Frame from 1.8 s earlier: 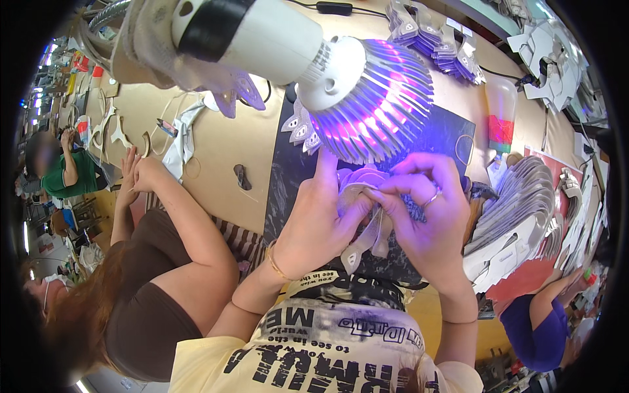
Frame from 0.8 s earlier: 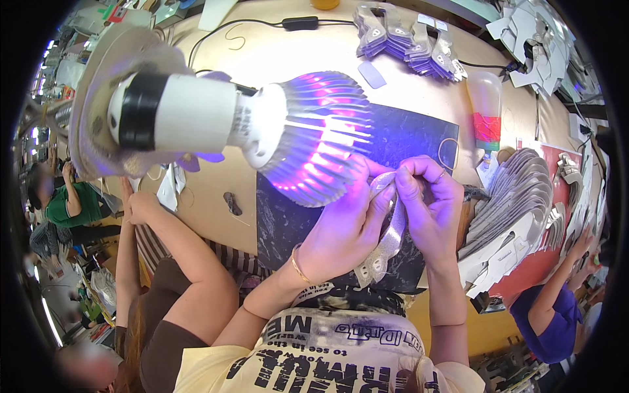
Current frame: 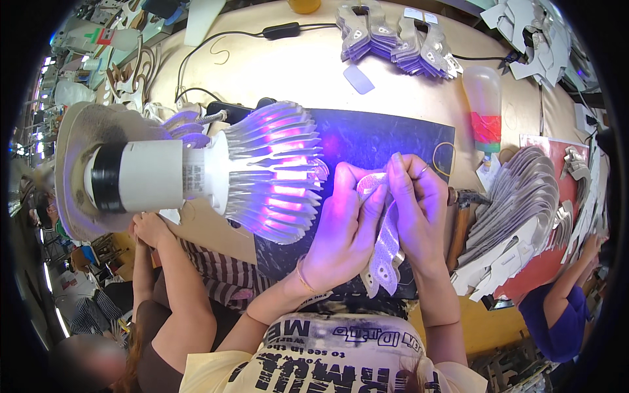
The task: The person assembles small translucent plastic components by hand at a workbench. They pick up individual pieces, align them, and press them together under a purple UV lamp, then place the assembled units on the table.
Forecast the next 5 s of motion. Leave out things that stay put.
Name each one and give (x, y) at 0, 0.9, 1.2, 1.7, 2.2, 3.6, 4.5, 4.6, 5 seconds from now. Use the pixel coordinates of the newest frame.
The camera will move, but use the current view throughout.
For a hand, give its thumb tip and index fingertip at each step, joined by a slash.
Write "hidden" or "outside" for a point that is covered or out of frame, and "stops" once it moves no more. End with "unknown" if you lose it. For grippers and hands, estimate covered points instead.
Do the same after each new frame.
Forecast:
small stack of silver U-shaped pieces: (381, 221) (401, 227) (406, 227) (373, 208) (360, 208) (368, 215) (371, 225) stops
left hand: (381, 189)/(372, 180) (402, 196)/(406, 198) (405, 189)/(414, 199) (379, 203)/(373, 189) (361, 206)/(358, 193) (348, 220)/(357, 181) (343, 220)/(338, 174) (340, 219)/(337, 177) (352, 224)/(335, 183)
right hand: (393, 161)/(383, 181) (423, 193)/(421, 182) (428, 195)/(425, 184) (377, 180)/(379, 179) (366, 164)/(357, 191) (400, 218)/(412, 198) (399, 223)/(403, 197) (399, 225)/(403, 198) (398, 227)/(403, 204)

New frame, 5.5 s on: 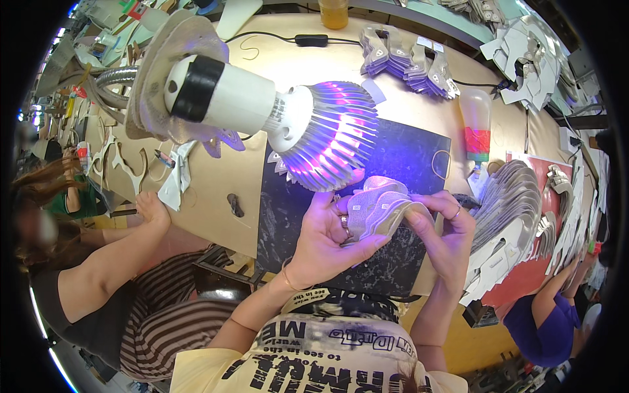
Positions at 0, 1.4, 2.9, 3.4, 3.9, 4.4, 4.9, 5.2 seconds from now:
small stack of silver U-shaped pieces: (379, 208) (367, 213) (365, 211) (371, 220) (366, 257) (361, 252) (351, 235) (341, 231)
left hand: (381, 237)/(353, 168) (370, 240)/(356, 178) (365, 239)/(351, 177) (370, 248)/(359, 186) (362, 284)/(375, 231) (349, 255)/(364, 227) (343, 238)/(342, 214) (335, 233)/(329, 203)
right hand: (405, 216)/(412, 196) (457, 315)/(449, 317) (535, 315)/(529, 315) (417, 320)/(412, 322) (410, 298)/(438, 270) (371, 253)/(387, 235) (358, 242)/(366, 231) (347, 224)/(355, 212)

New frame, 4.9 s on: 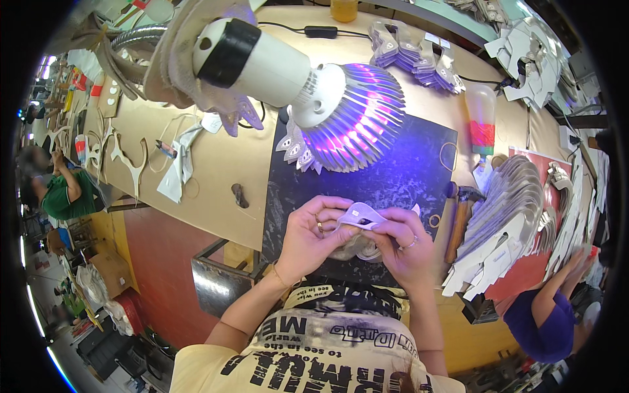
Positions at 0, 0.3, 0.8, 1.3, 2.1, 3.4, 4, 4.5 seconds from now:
small stack of silver U-shaped pieces: (360, 226) (345, 222) (333, 220) (327, 231) (340, 243) (367, 229) (366, 235) (366, 235)
few bent silver pieces: hidden hidden hidden hidden hidden (290, 196) (230, 188) (263, 223)
left hand: (353, 229)/(351, 204) (344, 224)/(338, 193) (333, 235)/(316, 185) (329, 240)/(311, 194) (324, 240)/(321, 204) (269, 199)/(266, 194) (210, 192)/(210, 186) (243, 239)/(240, 216)
right hand: (368, 233)/(377, 220) (356, 215)/(364, 202) (360, 225)/(365, 208) (360, 235)/(357, 211) (373, 244)/(373, 218) (395, 223)/(404, 199) (296, 257)/(299, 218) (389, 215)/(398, 203)

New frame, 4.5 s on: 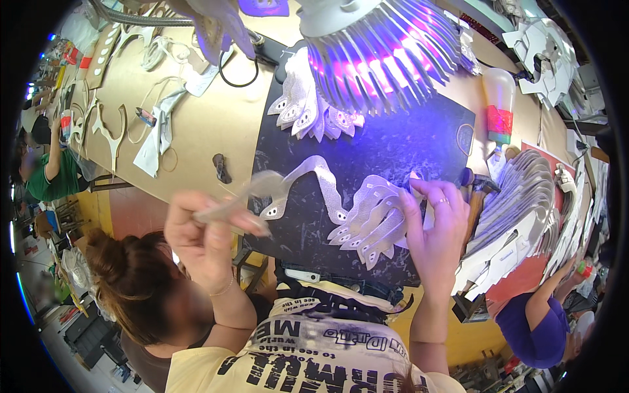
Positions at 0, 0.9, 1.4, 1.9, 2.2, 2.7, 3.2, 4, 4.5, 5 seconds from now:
few bent silver pieces: (246, 199) (414, 252) (413, 258) (429, 125) (434, 124) stops
silver U-shaped piece: (313, 164) (313, 164) (313, 164) (313, 164) (309, 162) (302, 161) (296, 162) stops
silver U-shaped piece: hidden hidden hidden hidden hidden (373, 248) (403, 240) (448, 226) (416, 221) (426, 210)
left hand: (217, 218)/(216, 188) (402, 230)/(426, 210) (413, 271)/(431, 243) (283, 171)/(277, 151) (308, 184)/(291, 157) (288, 168)/(277, 151) (400, 232)/(402, 200) (402, 217)/(396, 198) (399, 228)/(411, 188) (372, 206)/(379, 170)
right hand: (399, 200)/(410, 186) (419, 284)/(435, 270) (437, 254)/(450, 235) (465, 118)/(474, 104) (422, 204)/(430, 183) (390, 255)/(399, 247) (420, 247)/(423, 231) (467, 237)/(463, 219) (434, 220)/(430, 199) (445, 205)/(442, 191)

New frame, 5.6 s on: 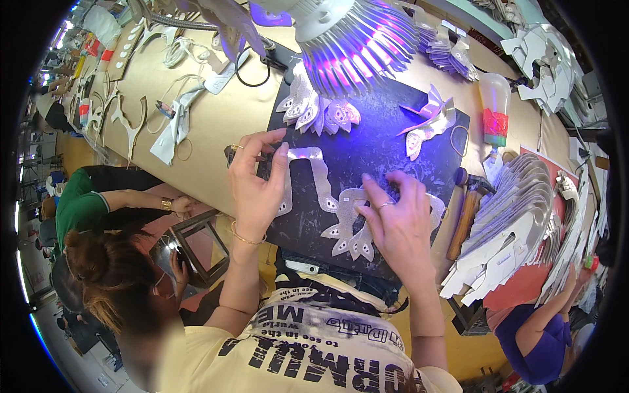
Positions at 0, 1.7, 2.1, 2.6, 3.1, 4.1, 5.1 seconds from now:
thick stack of silver U-shaped pieces: (314, 105) (326, 104) (318, 114) (335, 202) (334, 201) (332, 190) (209, 191)
silver U-shaped piece: hidden hidden hidden hidden (373, 202) (368, 188) (383, 117)
left hand: (283, 149)/(280, 134) (316, 103)/(298, 73) (316, 111)/(291, 59) (319, 190)/(353, 192) (331, 205)/(351, 180) (331, 194)/(348, 179) (178, 213)/(196, 203)
right hand: (374, 208)/(376, 186) (331, 77)/(356, 54) (336, 109)/(336, 79) (354, 187)/(362, 149) (381, 214)/(381, 208) (369, 204)/(377, 195) (374, 67)/(383, 58)

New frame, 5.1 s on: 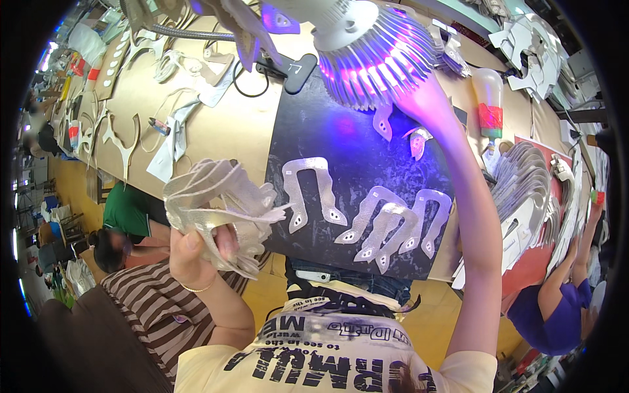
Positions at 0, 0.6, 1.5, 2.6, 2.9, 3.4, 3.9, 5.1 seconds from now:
thick stack of silver U-shaped pieces: (222, 209) (222, 208) (338, 214) (291, 192) (280, 187) (259, 184) (247, 189) (303, 219)
silver U-shaped piece: (383, 120) (381, 122) (353, 118) stops
silver U-shaped piece: hidden hidden (377, 218) (440, 200) (437, 199) (434, 198) (444, 182) (444, 182)
left hand: (191, 235)/(208, 223) (194, 236)/(210, 215) (339, 232)/(348, 197) (284, 210)/(296, 198) (267, 202)/(280, 190) (242, 196)/(261, 181) (224, 191)/(259, 182) (285, 223)/(317, 198)
right hand: (373, 71)/(380, 61) (364, 78)/(360, 66) (378, 255)/(398, 212) (434, 198)/(442, 188) (433, 205)/(440, 189) (441, 200)/(445, 195) (450, 178)/(458, 160) (359, 241)/(360, 226)

